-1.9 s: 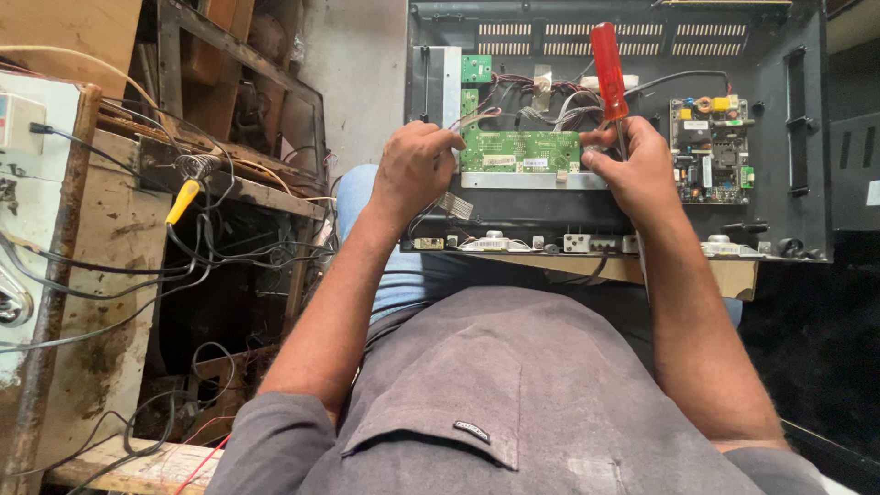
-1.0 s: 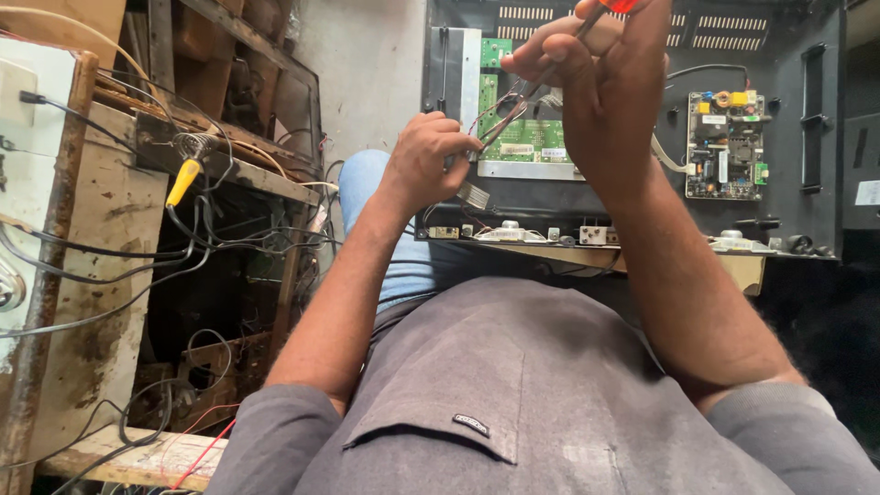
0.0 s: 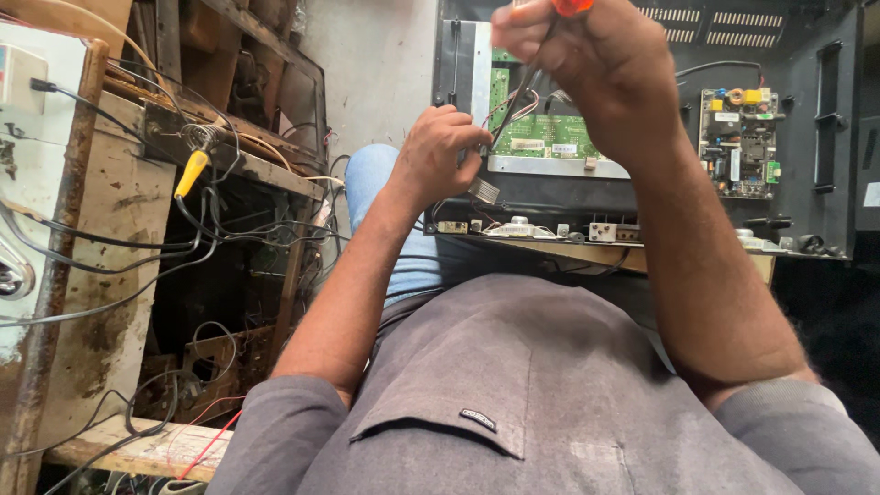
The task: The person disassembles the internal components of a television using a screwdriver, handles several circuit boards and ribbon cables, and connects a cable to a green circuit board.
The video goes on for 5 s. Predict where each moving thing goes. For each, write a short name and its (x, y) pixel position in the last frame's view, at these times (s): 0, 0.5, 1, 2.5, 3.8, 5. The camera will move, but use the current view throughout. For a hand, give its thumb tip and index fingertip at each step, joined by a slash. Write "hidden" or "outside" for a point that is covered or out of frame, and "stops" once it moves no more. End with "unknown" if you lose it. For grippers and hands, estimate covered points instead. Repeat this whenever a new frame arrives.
red-handled screwdriver: (540, 55) (546, 63) (552, 56) outside outside outside
left hand: (474, 152)/(484, 143) (475, 153)/(486, 144) (489, 150)/(486, 143) (509, 66)/(513, 61) (509, 35)/(521, 21) (520, 39)/(514, 29)
right hand: (524, 60)/(532, 48) (538, 56)/(532, 30) (529, 52)/(543, 10) outside outside outside

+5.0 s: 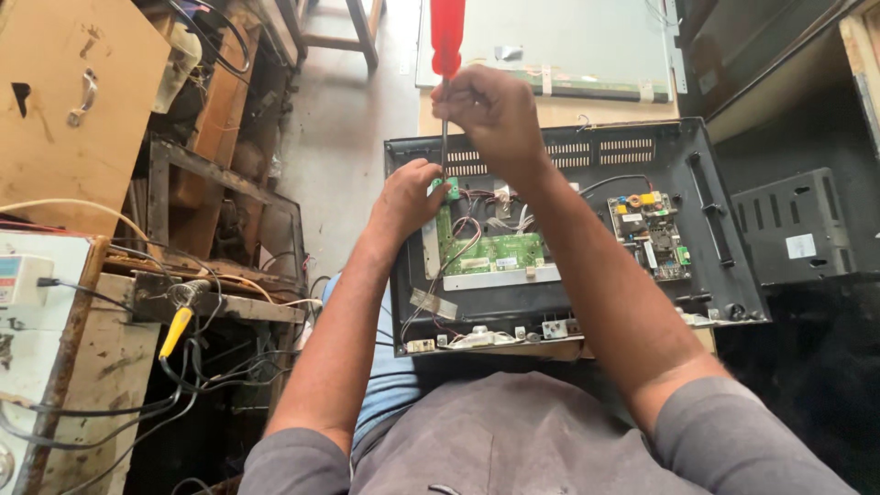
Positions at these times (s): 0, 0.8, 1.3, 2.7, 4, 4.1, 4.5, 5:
red-handled screwdriver: (445, 85) (449, 90) (453, 85) (459, 135) (444, 145) (441, 141) (448, 113) (453, 100)
left hand: (447, 185)/(440, 179) (427, 185)/(437, 171) (427, 181)/(437, 173) (404, 163)/(411, 165) (445, 190)/(443, 186) (439, 193)/(447, 188) (438, 196)/(447, 184) (446, 195)/(441, 191)
right hand: (432, 104)/(444, 94) (433, 108)/(450, 97) (437, 106)/(444, 90) (470, 91)/(468, 90) (441, 109)/(450, 102) (438, 114)/(451, 109) (440, 112)/(446, 89) (446, 108)/(442, 79)

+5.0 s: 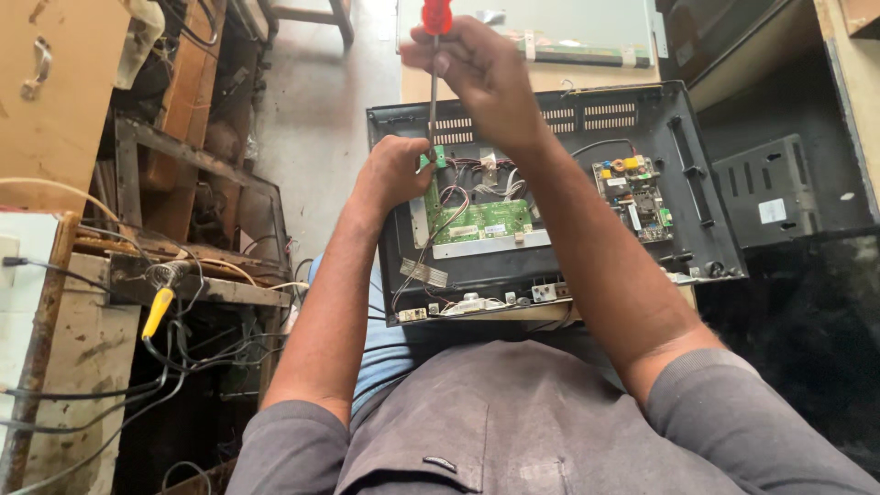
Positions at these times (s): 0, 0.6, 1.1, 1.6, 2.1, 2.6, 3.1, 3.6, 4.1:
red-handled screwdriver: (436, 52) (695, 75) (590, 166) (587, 181) stops
L-shaped green circuit board: (481, 219) (481, 219) (481, 219) (481, 219) (466, 221) (470, 203) (486, 215) (494, 240) (497, 239)
left hand: (432, 164)/(426, 159) (415, 133)/(415, 136) (386, 154)/(395, 160) (396, 236)/(391, 232) (369, 226)/(367, 237) (368, 229)/(366, 239) (367, 227)/(362, 224) (439, 190)/(429, 194) (454, 186)/(445, 190)
right hand: (429, 66)/(423, 34) (672, 93)/(665, 81) (594, 179)/(596, 159) (508, 214)/(508, 208) (470, 206)/(470, 200) (484, 184)/(487, 181) (505, 193)/(507, 190) (508, 214)/(507, 207) (508, 215)/(509, 207)

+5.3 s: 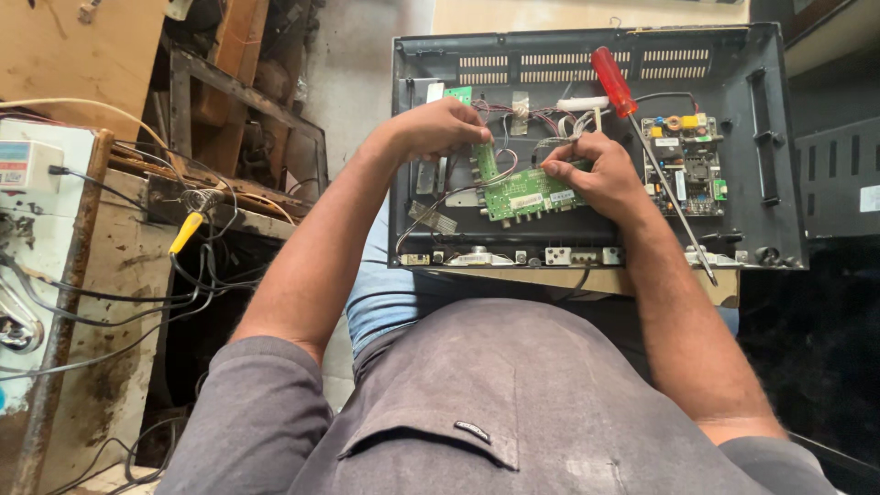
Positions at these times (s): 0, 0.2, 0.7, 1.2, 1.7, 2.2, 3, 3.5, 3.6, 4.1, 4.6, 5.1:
L-shaped green circuit board: (525, 191) (526, 191) (528, 189) (528, 189) (524, 189) (524, 126) (526, 115) (524, 117) (524, 119) (517, 119) stops
left hand: (487, 135)/(484, 147) (490, 136)/(475, 152) (493, 134)/(473, 147) (489, 135)/(471, 151) (474, 148)/(469, 142) (464, 159)/(465, 144) (464, 146)/(465, 137) (465, 149)/(465, 143) (466, 149)/(467, 143) (464, 149)/(465, 143) (510, 146)/(477, 80) (510, 137)/(481, 99)
right hand: (546, 171)/(549, 162) (545, 172)/(547, 162) (549, 171)/(552, 160) (552, 165)/(554, 157) (554, 215)/(548, 159) (562, 103)/(580, 99) (576, 88)/(578, 91) (573, 90)/(578, 97) (575, 91)/(578, 93) (560, 98)/(568, 80) (541, 140)/(524, 113) (533, 128)/(523, 126)

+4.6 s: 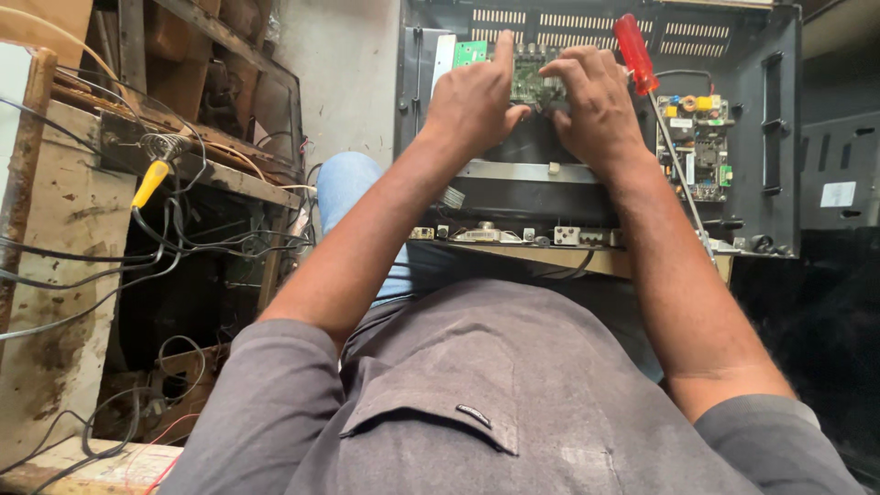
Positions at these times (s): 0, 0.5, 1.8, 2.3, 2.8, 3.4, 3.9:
L-shaped green circuit board: (533, 83) (535, 78) (523, 83) (535, 80) (540, 61) (544, 59) (509, 85)
braided ribbon cable with connector: hidden hidden hidden (598, 73) (626, 174) (587, 187) (629, 173)
left hand: (524, 112)/(498, 35) (522, 103)/(497, 58) (522, 104)/(493, 75) (522, 106)/(491, 74) (529, 93)/(491, 68) (529, 90)/(490, 70) (488, 99)/(473, 105)
right hand: (557, 109)/(545, 77) (552, 94)/(543, 91) (547, 91)/(541, 94) (599, 57)/(593, 48) (642, 169)/(629, 160) (602, 192)/(577, 182) (665, 187)/(658, 148)

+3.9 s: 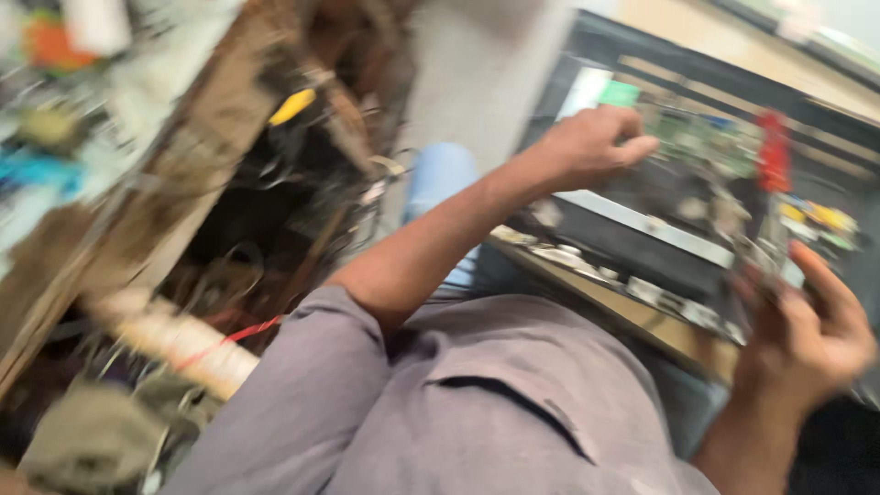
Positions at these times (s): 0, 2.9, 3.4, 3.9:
L-shaped green circuit board: (683, 140) (695, 159) stops
braided ribbon cable with connector: (753, 268) (716, 276) (727, 291) (613, 318)
braided ribbon cable with connector: hidden hidden (589, 263) (604, 285)
right hand: (788, 296)/(797, 257) (732, 328)/(767, 294) (733, 359)/(775, 330) (632, 364)/(634, 333)

